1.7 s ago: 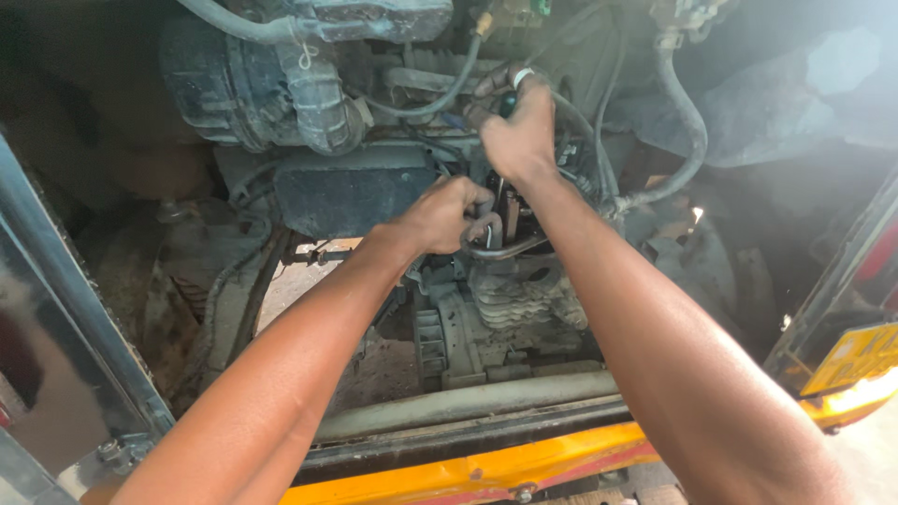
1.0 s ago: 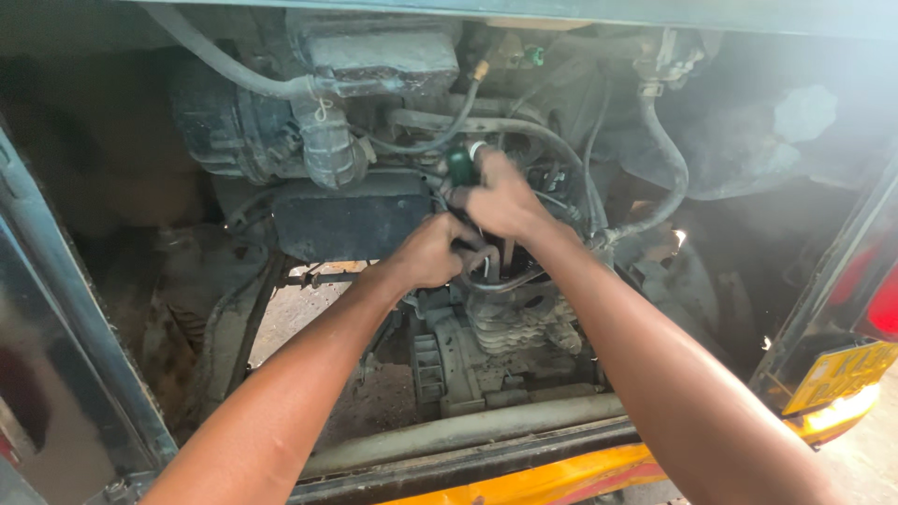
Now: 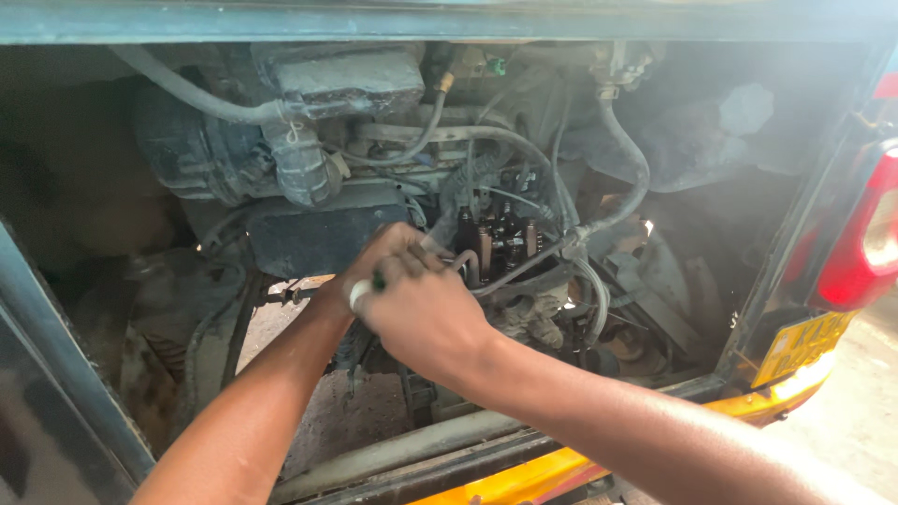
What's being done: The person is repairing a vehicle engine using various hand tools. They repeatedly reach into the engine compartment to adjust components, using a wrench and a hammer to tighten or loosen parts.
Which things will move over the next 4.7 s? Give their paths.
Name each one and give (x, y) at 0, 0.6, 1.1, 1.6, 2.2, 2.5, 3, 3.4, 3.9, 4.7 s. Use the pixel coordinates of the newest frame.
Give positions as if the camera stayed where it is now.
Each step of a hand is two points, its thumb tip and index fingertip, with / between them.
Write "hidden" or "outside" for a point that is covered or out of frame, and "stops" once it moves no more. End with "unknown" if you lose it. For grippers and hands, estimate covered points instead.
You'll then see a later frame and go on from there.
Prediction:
green-handled screwdriver: (384, 278) (395, 263) (404, 250) (368, 283) (382, 301) (369, 280) (459, 193) (474, 182) (479, 179) (489, 174)
left hand: (430, 267)/(445, 255) (433, 264)/(446, 253) (436, 249)/(444, 246) (417, 272)/(435, 259) (421, 265)/(427, 255) (423, 263)/(429, 245) (444, 261)/(442, 255) (456, 255)/(446, 265) (429, 278)/(438, 267) (432, 267)/(430, 255)
right hand: (399, 312)/(378, 293) (408, 303)/(388, 286) (399, 297)/(382, 277) (397, 304)/(379, 283) (401, 307)/(386, 289) (385, 288)/(364, 266) (465, 197)/(445, 168) (464, 182)/(474, 156) (463, 181)/(474, 154) (476, 174)/(490, 158)

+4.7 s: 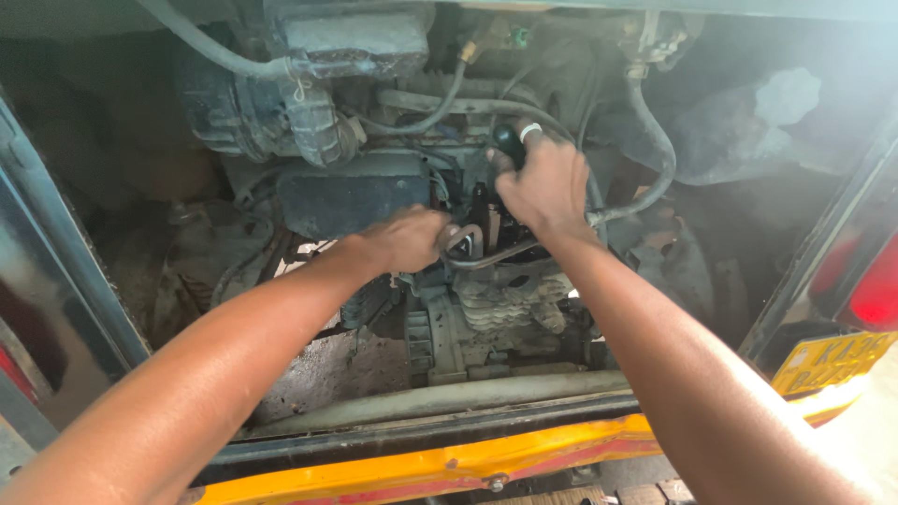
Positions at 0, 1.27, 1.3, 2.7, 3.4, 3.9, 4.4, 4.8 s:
silver L-shaped hex key: (467, 244) hidden hidden hidden hidden hidden (461, 220) (466, 236)
left hand: (448, 242)/(448, 230) (436, 261)/(433, 238) (436, 263)/(435, 239) (463, 250)/(464, 254) (462, 254)/(469, 248) (469, 278)/(474, 275) (437, 226)/(460, 215) (445, 235)/(462, 225)

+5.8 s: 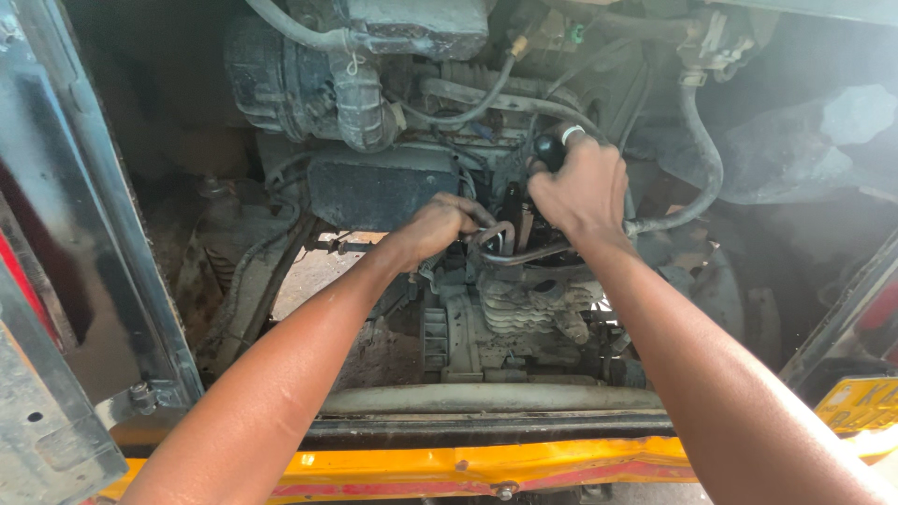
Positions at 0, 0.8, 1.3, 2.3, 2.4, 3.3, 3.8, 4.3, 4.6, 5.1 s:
green-handled screwdriver: (549, 156) (546, 157) (547, 156) (547, 162) (548, 158) (540, 153) (594, 213) (585, 211) (579, 218) (533, 191)
silver L-shaped hex key: (498, 238) (497, 240) (496, 239) (486, 183) (496, 196) (502, 210) hidden hidden hidden (500, 226)
left hand: (471, 230)/(489, 231) (467, 225)/(489, 229) (470, 224)/(485, 224) (483, 190)/(486, 181) (489, 207)/(496, 195) (506, 227)/(508, 221) (501, 230)/(500, 230) (488, 227)/(497, 223) (497, 226)/(496, 222) (499, 225)/(500, 216)
right hand: (534, 161)/(549, 143) (535, 161)/(548, 141) (536, 160)/(551, 145) (544, 170)/(556, 146) (544, 170)/(558, 146) (534, 158)/(537, 116) (498, 193)/(544, 184) (517, 184)/(532, 181) (510, 195)/(536, 187) (521, 202)/(492, 175)

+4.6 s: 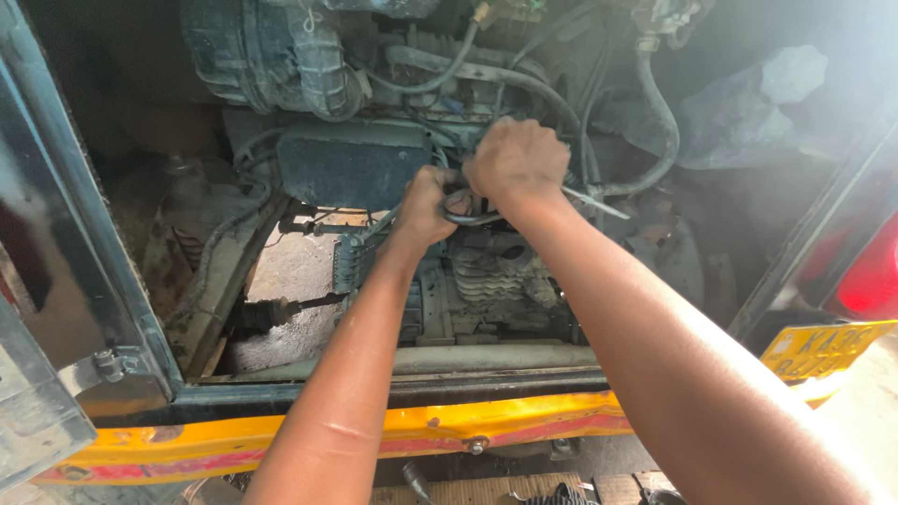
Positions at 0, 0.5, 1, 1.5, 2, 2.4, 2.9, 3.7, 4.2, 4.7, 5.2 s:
green-handled screwdriver: (547, 184) (502, 156) (516, 138) (499, 138) (501, 144) (511, 123) (497, 137) (495, 142) (507, 125) (502, 140) (511, 136)
silver L-shaped hex key: hidden (472, 194) (481, 177) (471, 177) (468, 176) (471, 172) (470, 174) (471, 177) (468, 172) (472, 181) (471, 172)
right hand: (480, 162)/(505, 155) (491, 167)/(462, 142) (479, 159)/(490, 162) (467, 156)/(510, 133) (467, 166)/(505, 133) (486, 146)/(523, 126) (487, 187)/(491, 157) (477, 173)/(478, 156) (474, 148)/(521, 133) (466, 172)/(503, 161) (464, 153)/(520, 153)

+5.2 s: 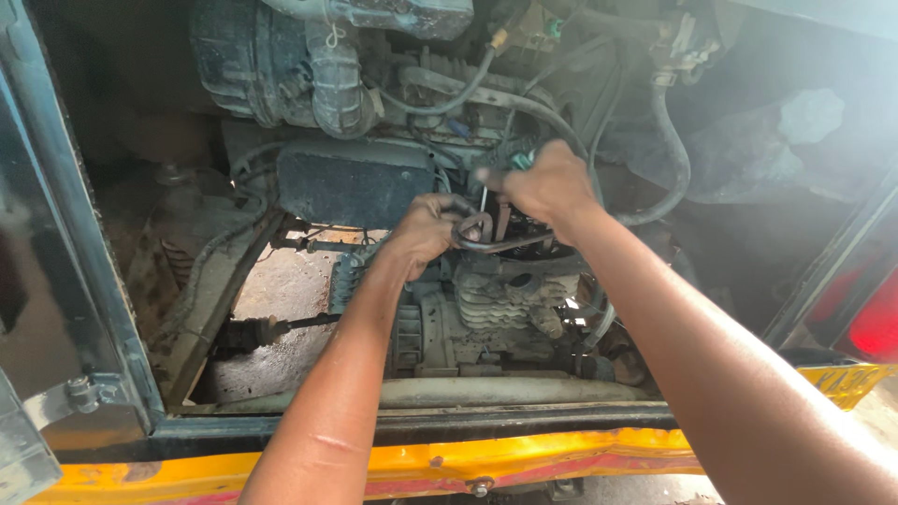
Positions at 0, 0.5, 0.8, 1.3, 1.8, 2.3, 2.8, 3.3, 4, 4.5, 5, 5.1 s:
green-handled screwdriver: (529, 164) (514, 167) (526, 163) (508, 167) (524, 169) (556, 180) (554, 181) (553, 184) (562, 135) (597, 251) (597, 289) (610, 296)
silver L-shaped hex key: (484, 198) (483, 196) (484, 197) (488, 209) (489, 196) (499, 191) (498, 192) (497, 192) (498, 177) (510, 236) (511, 276) (485, 298)
left hand: (477, 235)/(481, 221) (483, 229)/(485, 218) (470, 242)/(488, 222) (473, 247)/(490, 232) (467, 248)/(482, 226) (464, 247)/(476, 220) (466, 244)/(483, 223) (472, 241)/(481, 222) (462, 281)/(458, 267) (491, 291)/(452, 284) (498, 313)/(478, 329) (464, 320)/(449, 338)
right hand: (481, 180)/(536, 182) (492, 201)/(494, 176) (489, 180)/(526, 160) (491, 184)/(520, 167) (505, 178)/(490, 166) (525, 176)/(524, 141) (533, 184)/(521, 147) (526, 179)/(527, 150) (514, 142)/(534, 129) (525, 208)/(531, 207) (538, 235)/(539, 256) (557, 232)/(550, 254)

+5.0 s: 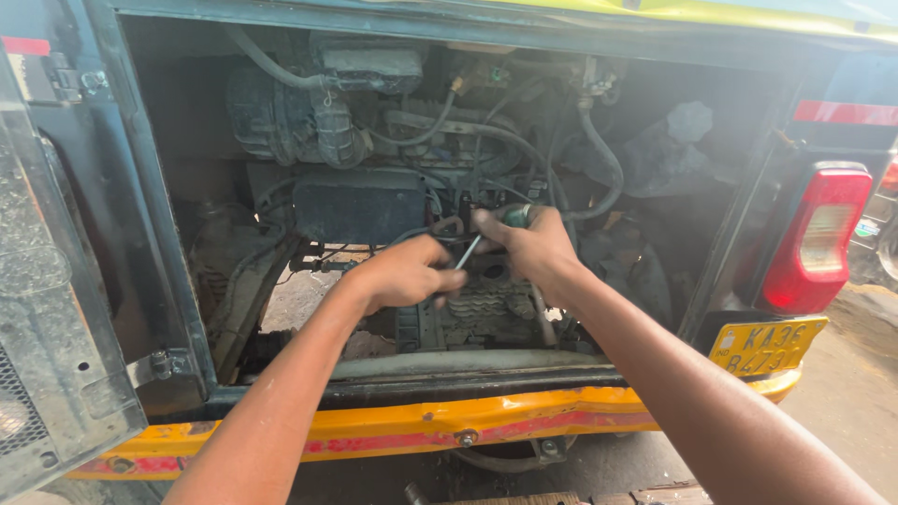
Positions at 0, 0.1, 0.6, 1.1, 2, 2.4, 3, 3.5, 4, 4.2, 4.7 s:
green-handled screwdriver: (529, 257) (543, 262) (560, 245) (570, 235) (532, 243) (527, 246) (528, 260) (545, 263) (510, 256) (511, 252) (527, 256)
silver L-shaped hex key: (467, 252) (453, 273) hidden hidden hidden hidden hidden hidden hidden hidden hidden
left hand: (460, 280)/(448, 296) (438, 289)/(429, 305) (441, 244)/(439, 256) (436, 244)/(440, 248) (445, 242)/(442, 247) (449, 244)/(449, 248) (451, 243)/(448, 250) (448, 241)/(444, 241) stops
right hand: (481, 219)/(488, 237) (497, 218)/(499, 237) (524, 244)/(552, 261) (552, 239)/(554, 232) (528, 249)/(532, 239) (535, 260)/(544, 238) (527, 275)/(525, 256) (559, 266)/(551, 248) (519, 272)/(522, 249) (526, 270)/(527, 249) (549, 279)/(540, 249)

